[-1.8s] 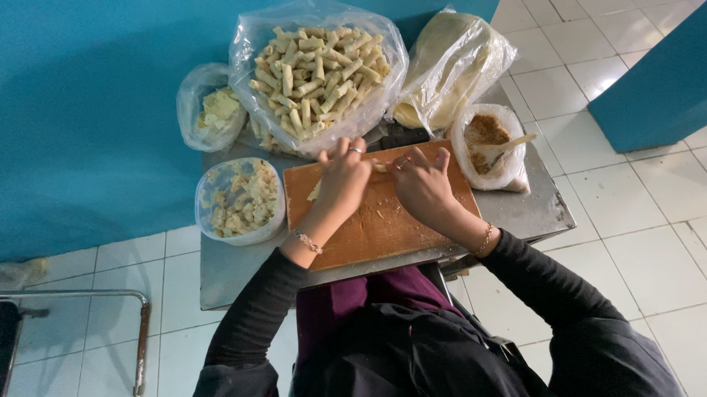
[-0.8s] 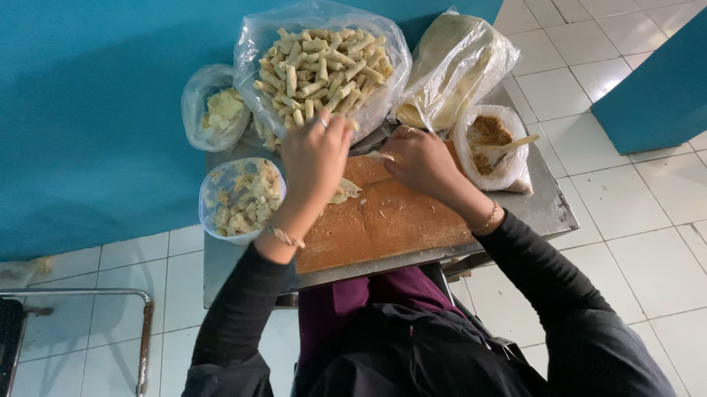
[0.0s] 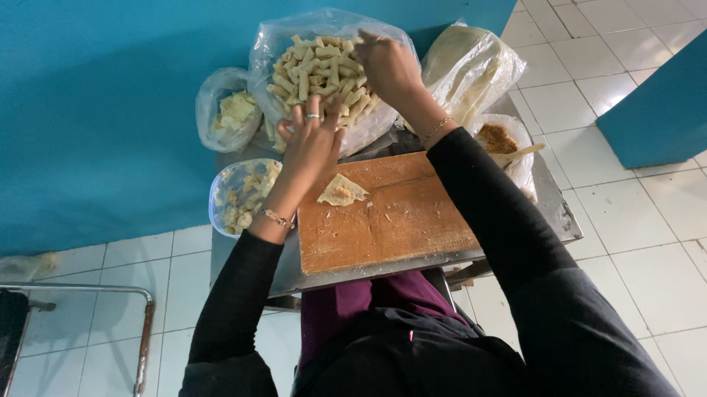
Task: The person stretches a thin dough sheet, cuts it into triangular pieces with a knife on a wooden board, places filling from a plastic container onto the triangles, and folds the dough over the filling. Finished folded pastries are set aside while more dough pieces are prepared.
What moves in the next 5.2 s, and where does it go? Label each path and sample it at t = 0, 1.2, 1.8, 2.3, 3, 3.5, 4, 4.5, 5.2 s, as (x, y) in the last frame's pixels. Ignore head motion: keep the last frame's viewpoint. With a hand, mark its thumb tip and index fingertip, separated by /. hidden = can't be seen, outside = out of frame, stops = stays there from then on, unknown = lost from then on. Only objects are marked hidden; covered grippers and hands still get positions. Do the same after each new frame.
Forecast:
left hand: (338, 130)/(338, 97) (328, 193)/(329, 177) (342, 192)/(343, 179) (335, 199)/(340, 186) (338, 201)/(336, 196) (336, 192)/(334, 190) (328, 192)/(331, 189) stops
right hand: (362, 47)/(354, 36) (356, 189)/(356, 174) (351, 199)/(346, 164) (351, 193)/(339, 161) (349, 203)/(328, 172) (349, 191)/(345, 184) (354, 192)/(347, 187) (346, 192)/(345, 183) (345, 187)/(346, 182)

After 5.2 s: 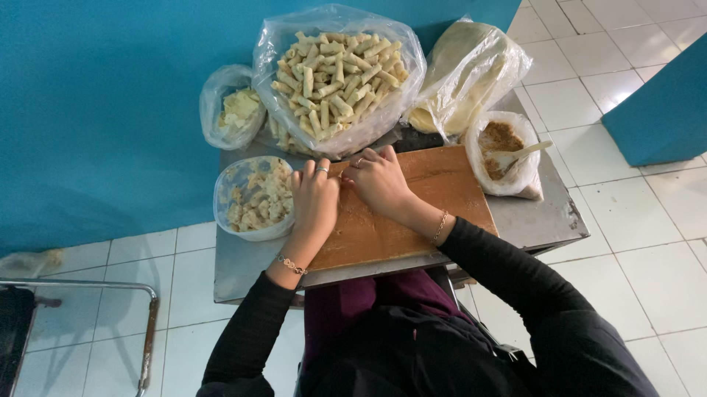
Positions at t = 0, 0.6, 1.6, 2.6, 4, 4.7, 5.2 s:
thin yellow dough sheet: hidden hidden hidden hidden (374, 220) (369, 198) (429, 140)
left hand: (334, 187)/(332, 186) (334, 182)/(332, 177) (335, 171)/(334, 158) (348, 209)/(349, 202) (373, 238)/(384, 230) (361, 204)/(361, 186) (390, 231)/(395, 213)
right hand: (348, 185)/(349, 180) (358, 180)/(350, 168) (361, 90)/(354, 55) (448, 79)/(446, 77) (394, 230)/(391, 223) (376, 191)/(369, 161) (434, 130)/(420, 125)

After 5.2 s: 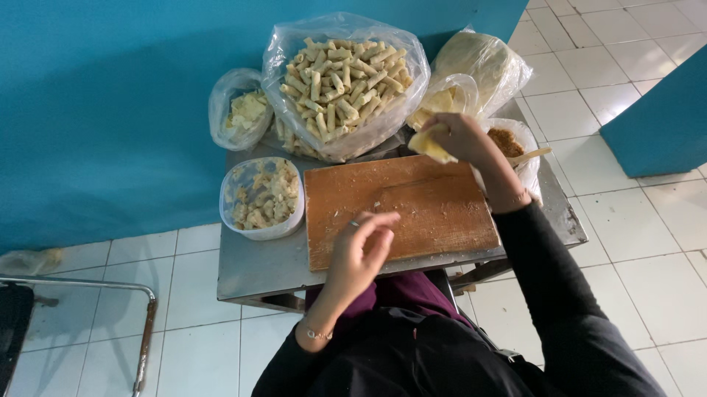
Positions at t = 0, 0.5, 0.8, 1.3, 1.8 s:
left hand: (392, 234)/(396, 216) (453, 330)/(466, 310) (470, 376)/(496, 368) (444, 360)/(483, 361) (236, 324)/(139, 280)
right hand: (435, 137)/(422, 131) (437, 85)/(431, 69) (445, 86)/(443, 68) (425, 180)/(420, 156) unknown

